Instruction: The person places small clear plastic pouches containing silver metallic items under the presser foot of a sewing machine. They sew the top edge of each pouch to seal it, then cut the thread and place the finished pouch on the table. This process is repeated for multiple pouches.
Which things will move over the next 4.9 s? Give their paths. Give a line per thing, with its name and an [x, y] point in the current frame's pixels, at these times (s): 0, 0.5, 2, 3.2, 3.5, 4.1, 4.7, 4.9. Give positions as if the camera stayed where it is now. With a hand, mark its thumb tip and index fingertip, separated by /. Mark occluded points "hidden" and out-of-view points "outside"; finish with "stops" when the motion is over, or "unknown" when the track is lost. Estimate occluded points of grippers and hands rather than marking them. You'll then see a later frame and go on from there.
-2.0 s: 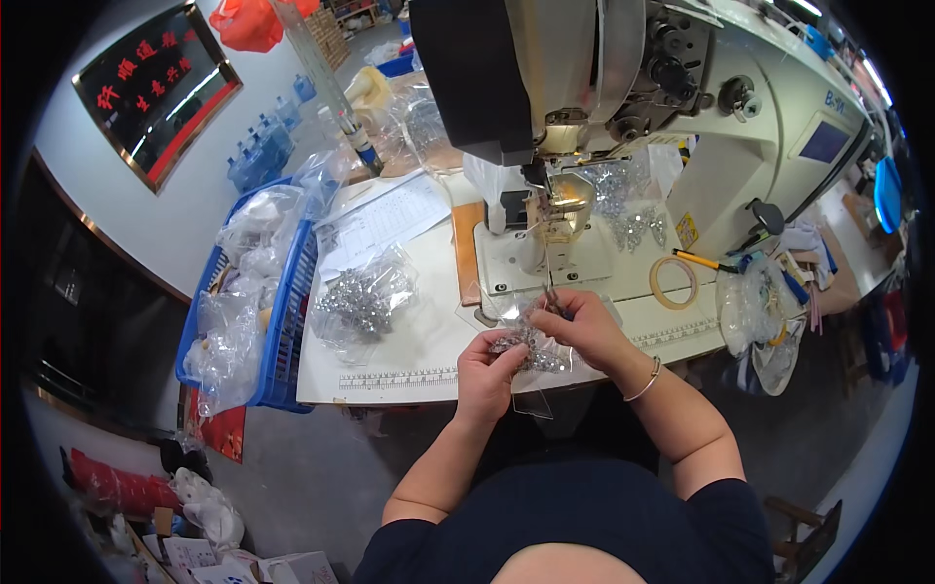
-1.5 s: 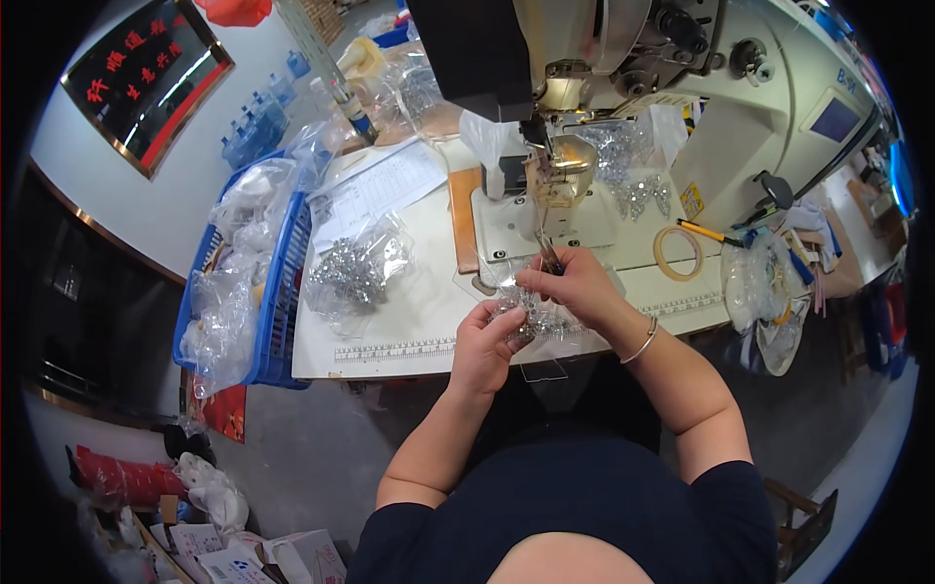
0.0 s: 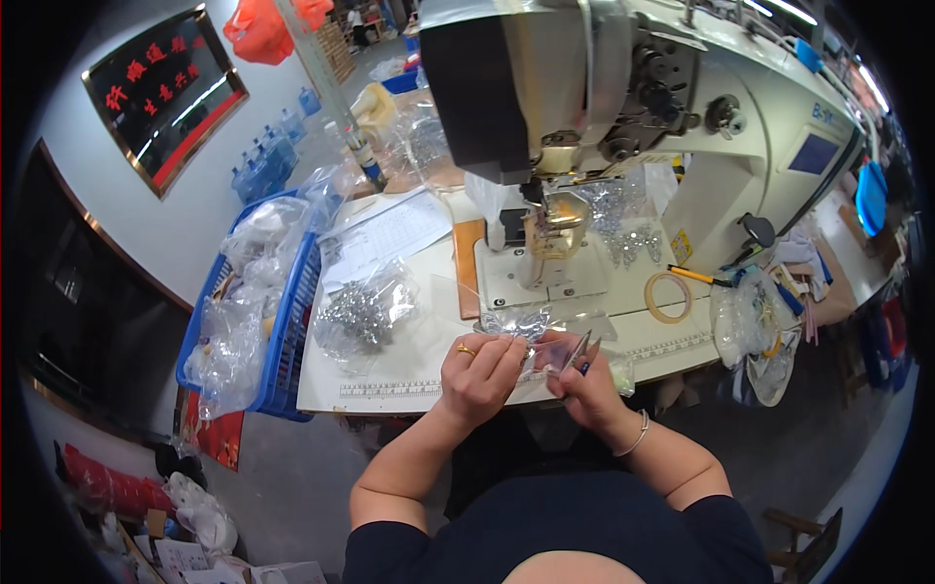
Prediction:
thread snips: [580, 355] [587, 333] [603, 218] [592, 214] [590, 219] hidden hidden hidden
clear plastic piece with silver ornament: [526, 333] [541, 327] [545, 230] [538, 229] [537, 231] [537, 317] [537, 356] [538, 356]
left hand: [514, 354]/[519, 339] [533, 356]/[540, 343] [517, 222]/[520, 209] [515, 215]/[518, 209] [512, 216]/[516, 211] [527, 320]/[517, 303] [526, 369]/[512, 356] [526, 370]/[509, 357]
right hand: [556, 374]/[543, 339] [550, 334]/[548, 339] [568, 216]/[573, 230] [562, 210]/[569, 219] [559, 214]/[567, 223] [612, 281]/[604, 280] [560, 353]/[562, 336] [560, 350]/[563, 336]

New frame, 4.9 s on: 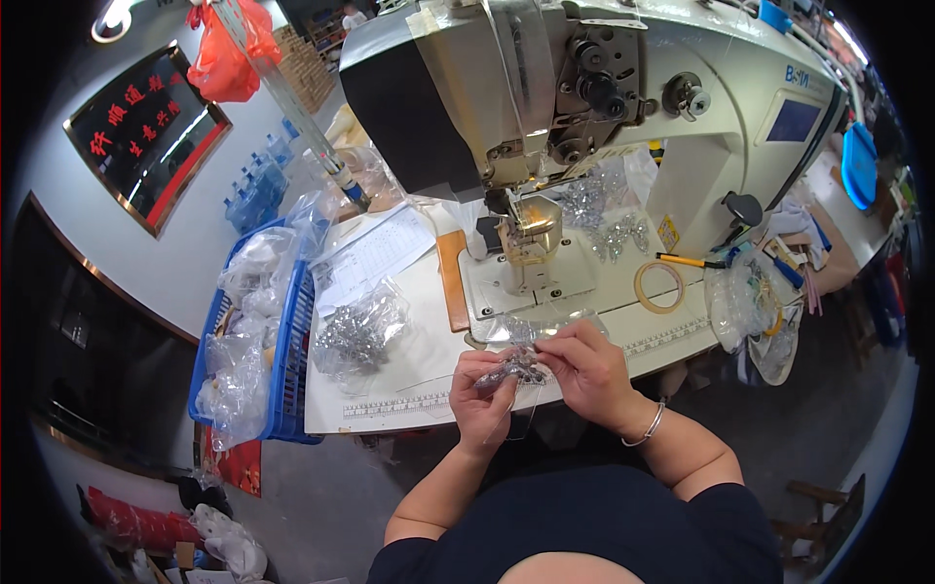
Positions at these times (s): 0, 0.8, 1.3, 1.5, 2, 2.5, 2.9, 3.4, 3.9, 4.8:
thread snips: hidden hidden hidden hidden [579, 336] [566, 345] [567, 347] [568, 350] [570, 352] [665, 320]
clear plastic piece with silver ornament: [523, 365] [528, 370] [532, 377] [531, 374] [523, 345] [520, 352] [513, 349] [511, 349] [509, 349] [359, 324]
left hand: [515, 378]/[495, 368] [511, 383]/[494, 369] [512, 384]/[500, 367] [508, 379]/[501, 360] [535, 380]/[519, 338] [512, 355]/[496, 343] [506, 352]/[486, 341] [511, 362]/[489, 349] [500, 358]/[482, 347] [349, 316]/[344, 298]
right hand: [545, 357]/[545, 343] [555, 369]/[552, 351] [556, 371]/[551, 354] [555, 368]/[551, 349] [550, 349]/[553, 352] [543, 359]/[544, 355] [553, 373]/[545, 350] [539, 367]/[533, 355] [564, 355]/[560, 341] [662, 318]/[661, 304]

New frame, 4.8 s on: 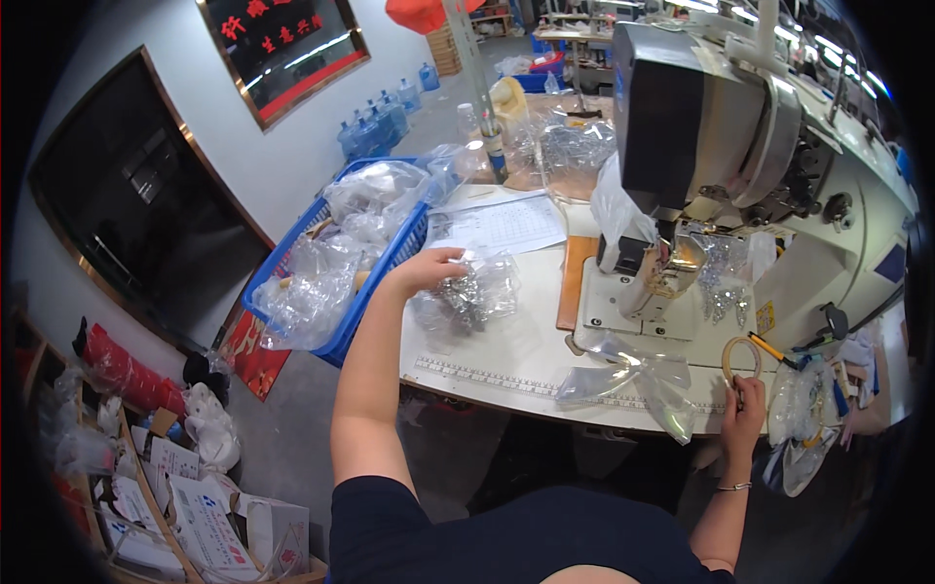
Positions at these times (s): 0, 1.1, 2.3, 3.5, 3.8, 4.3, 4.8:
thread snips: [736, 394] [689, 373] [739, 364] [676, 386] stops
silver rhinestone ornament: hidden hidden [728, 318] [650, 376] stops
clear plastic piece: [631, 380] [669, 375] [674, 384] [643, 381] stops
left hand: [465, 274]/[461, 255] [644, 365]/[645, 356] [615, 367]/[621, 361] [635, 376]/[634, 368] stops
right hand: [734, 392]/[739, 379] [673, 382]/[677, 370] [717, 361]/[726, 348] [658, 384]/[646, 377] stops

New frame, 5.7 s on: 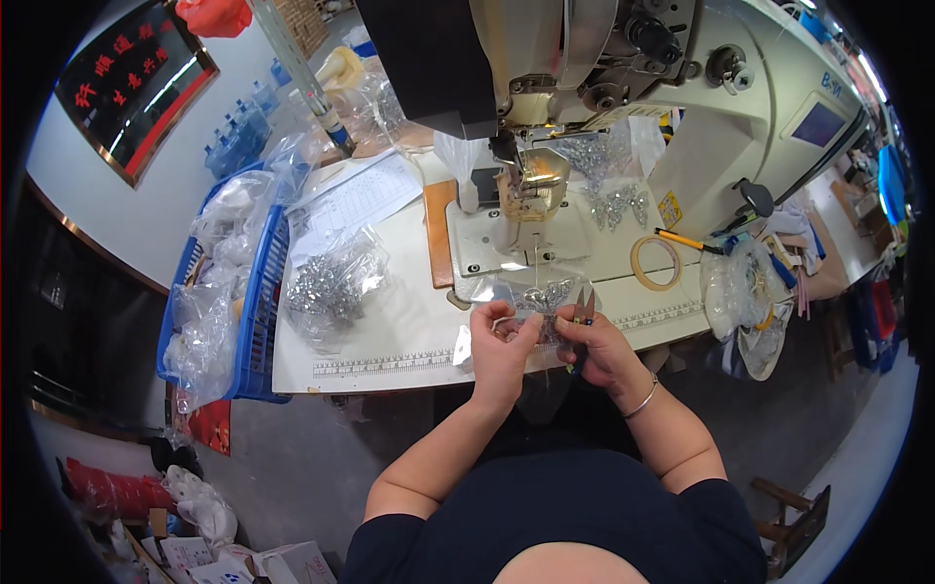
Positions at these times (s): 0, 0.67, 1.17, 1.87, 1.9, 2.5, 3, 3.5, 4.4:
thread snips: [581, 317] [571, 310] [574, 302] [568, 320] [567, 320] [572, 320] [572, 328] [609, 305] [579, 327]
silver rhinestone ornament: [541, 314] [537, 321] [535, 317] [525, 320] [525, 321] [534, 324] [534, 326] [512, 335] [516, 354]
clear plastic piece: [532, 333] [534, 336] [536, 337] [526, 347] [526, 347] [529, 342] [533, 340] [531, 370] [526, 379]
left hand: [529, 313]/[522, 305] [525, 328]/[525, 314] [521, 327]/[520, 321] [521, 333]/[520, 325] [522, 333]/[520, 326] [528, 342]/[531, 326] [522, 343]/[521, 328] [498, 341]/[500, 339] [497, 363]/[498, 368]
right hand: [562, 319]/[550, 320] [542, 332]/[552, 330] [554, 315]/[549, 324] [543, 345]/[544, 331] [541, 345]/[544, 332] [540, 334]/[551, 336] [538, 344]/[544, 335] [579, 299]/[570, 285] [562, 365]/[540, 353]

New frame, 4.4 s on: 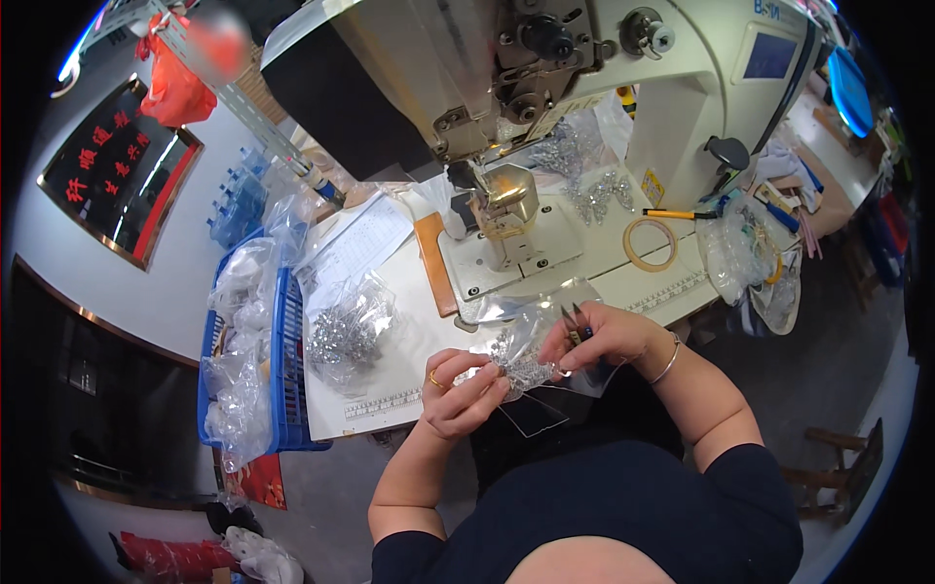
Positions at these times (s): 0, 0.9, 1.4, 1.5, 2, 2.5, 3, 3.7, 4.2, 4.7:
thread snips: [579, 327] [575, 308] [581, 306] [580, 307] [576, 312] [584, 307] [582, 310] [617, 296] [574, 335] [577, 287]
silver rhinestone ornament: [522, 365] [535, 340] [536, 341] [536, 342] [534, 347] [539, 345] [534, 344] [533, 350] [536, 363] [527, 319]
clear plastic piece: [535, 387] [533, 337] [537, 338] [537, 339] [536, 345] [542, 346] [544, 348] [556, 337] [536, 363] [538, 336]
left hand: [505, 377]/[504, 382] [497, 338]/[524, 322] [496, 340]/[520, 324] [495, 341]/[521, 323] [510, 344]/[528, 323] [530, 355]/[525, 330] [525, 355]/[517, 331] [527, 359]/[519, 324] [543, 366]/[536, 324] [514, 321]/[528, 290]
right hand: [567, 366]/[546, 359] [539, 330]/[538, 286] [548, 320]/[551, 315] [548, 319]/[550, 317] [544, 324]/[549, 322] [552, 314]/[552, 310] [554, 313]/[544, 309] [572, 291]/[588, 257] [550, 356]/[554, 339] [540, 299]/[555, 298]

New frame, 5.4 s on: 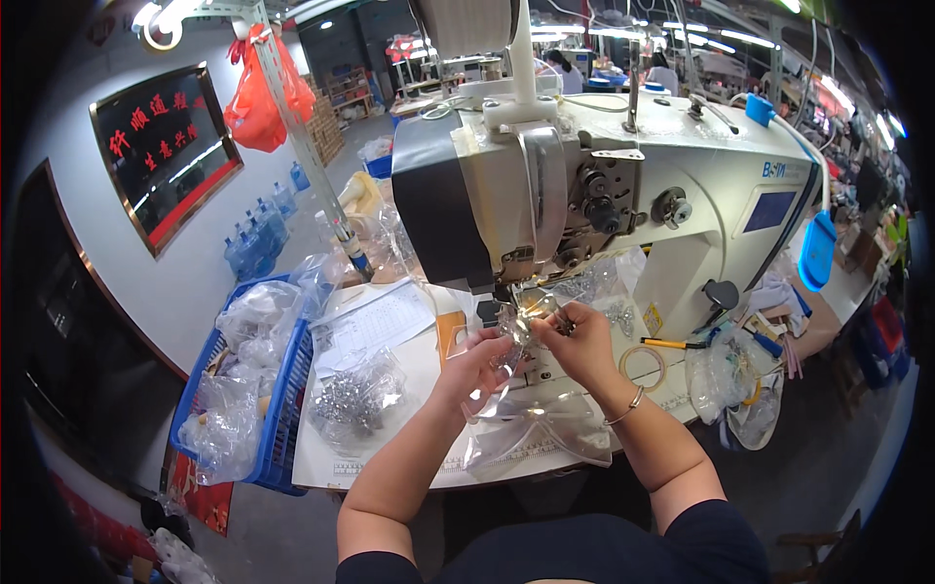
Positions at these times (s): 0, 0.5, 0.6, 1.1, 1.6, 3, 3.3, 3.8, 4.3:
thread snips: [562, 321] [550, 305] [549, 306] [550, 303] [555, 309] hidden hidden [566, 425] hidden
silver rhinestone ornament: [516, 330] [516, 312] [515, 314] [516, 313] [517, 315] [520, 436] [521, 436] [525, 433] [500, 411]
clear plastic piece: [503, 358] [506, 316] [505, 318] [506, 318] [507, 321] [520, 444] [521, 445] [525, 437] [504, 427]
left hand: [503, 340]/[510, 330] [499, 313]/[498, 302] [499, 314]/[498, 304] [499, 312]/[495, 299] [496, 314]/[492, 301] [519, 464]/[534, 466] [521, 466]/[535, 469] [518, 443]/[529, 402] [474, 441]/[503, 397]
right hand: [537, 325]/[557, 335] [536, 304]/[547, 305] [536, 307]/[547, 306] [533, 304]/[545, 302] [532, 305]/[546, 306] [554, 449]/[548, 435] [553, 446]/[547, 435] [537, 441]/[537, 408] [513, 452]/[510, 431]

